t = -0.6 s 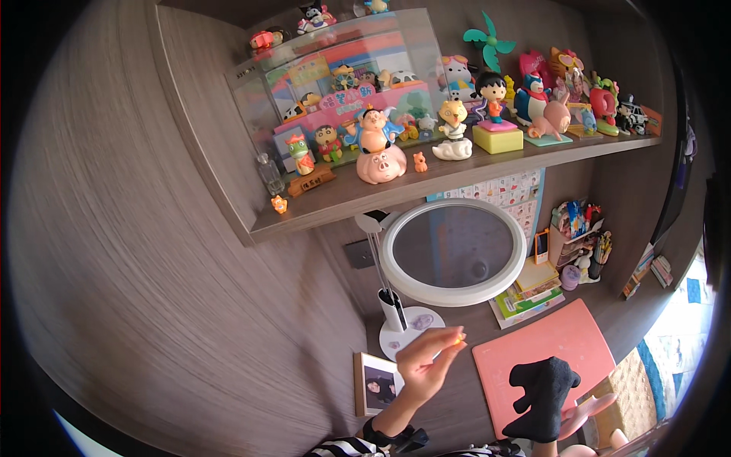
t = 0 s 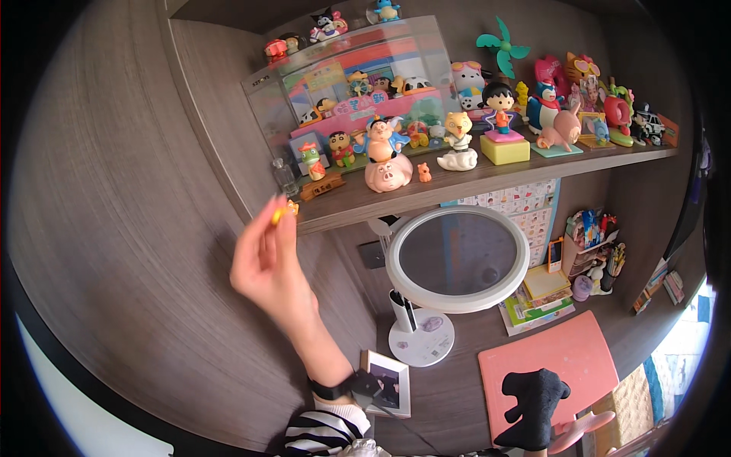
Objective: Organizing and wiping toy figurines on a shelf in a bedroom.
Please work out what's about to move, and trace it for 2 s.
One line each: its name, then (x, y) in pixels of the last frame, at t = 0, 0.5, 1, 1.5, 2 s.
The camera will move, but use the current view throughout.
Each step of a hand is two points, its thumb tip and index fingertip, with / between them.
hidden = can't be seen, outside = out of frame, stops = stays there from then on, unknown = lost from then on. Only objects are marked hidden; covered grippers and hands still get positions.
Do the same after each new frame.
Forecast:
tiny yellow figurine: (276, 216) (358, 189) (352, 182) (354, 188) hidden
left hand: (278, 216)/(264, 203) (358, 178)/(352, 170) (361, 182)/(348, 168) (355, 160)/(337, 152) (397, 149)/(354, 128)
right hand: (515, 399)/(525, 389) (526, 389)/(526, 393) (525, 382)/(524, 396) (517, 405)/(531, 393) (525, 405)/(531, 403)

